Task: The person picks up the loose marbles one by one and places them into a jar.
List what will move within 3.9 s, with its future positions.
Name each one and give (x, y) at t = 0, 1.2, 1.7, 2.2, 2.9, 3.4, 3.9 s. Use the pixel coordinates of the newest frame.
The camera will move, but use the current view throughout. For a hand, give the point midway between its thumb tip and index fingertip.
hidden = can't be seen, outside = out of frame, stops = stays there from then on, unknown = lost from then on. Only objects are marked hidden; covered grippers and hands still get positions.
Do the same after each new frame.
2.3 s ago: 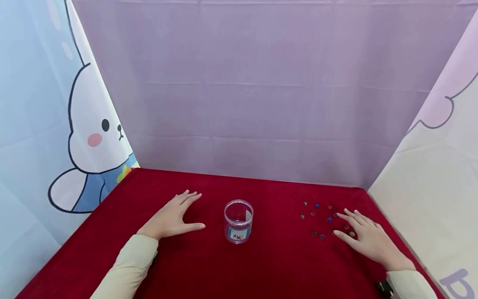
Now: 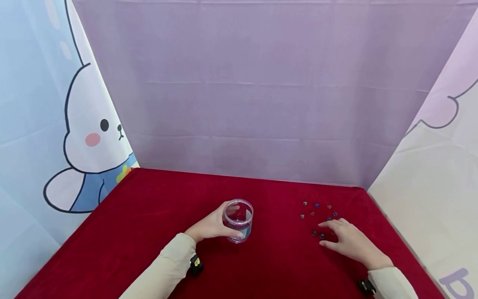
dark glass marble: (322, 236) (321, 235) (320, 235) (321, 234) (318, 227) (312, 221) (305, 218)
right hand: (319, 237) (319, 240) (319, 239) (320, 237) (316, 230) (311, 225) (304, 222)

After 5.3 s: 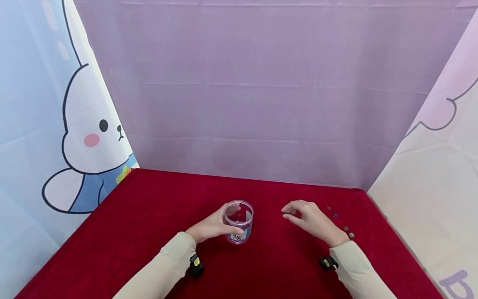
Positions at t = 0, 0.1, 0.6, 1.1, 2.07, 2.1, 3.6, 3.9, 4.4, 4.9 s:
dark glass marble: (284, 213) (282, 213) (275, 212) (267, 209) (249, 207) (249, 207) hidden hidden hidden hidden
right hand: (283, 216) (282, 216) (273, 216) (265, 213) (249, 210) (249, 210) (250, 209) (256, 210) (267, 211) (282, 215)

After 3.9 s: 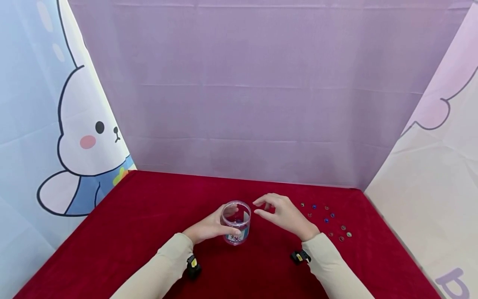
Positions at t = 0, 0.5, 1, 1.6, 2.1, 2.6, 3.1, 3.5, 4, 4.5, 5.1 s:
right hand: (254, 211) (265, 212) (279, 215) (297, 221) (305, 226) (309, 231) (309, 236) (310, 237) (310, 237) (310, 235) (306, 231)

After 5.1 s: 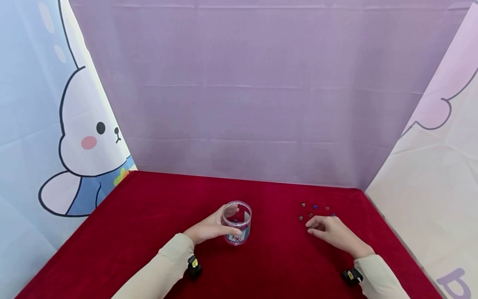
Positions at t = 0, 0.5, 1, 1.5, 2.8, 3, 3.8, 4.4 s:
dark glass marble: (308, 228) (302, 221) (296, 217) (289, 214) (257, 207) (253, 206) (245, 204) hidden
right hand: (307, 231) (300, 223) (295, 220) (287, 217) (255, 209) (251, 208) (242, 207) (243, 208)

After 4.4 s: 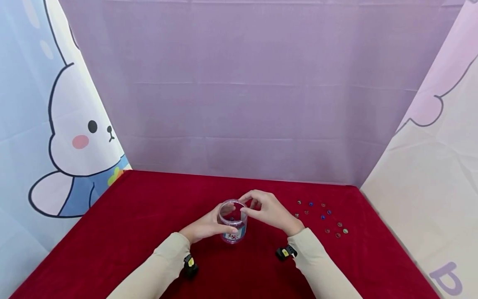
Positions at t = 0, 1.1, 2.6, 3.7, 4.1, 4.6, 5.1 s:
right hand: (239, 208) (260, 210) (318, 219) (323, 231) (324, 234) (325, 231) (324, 229)

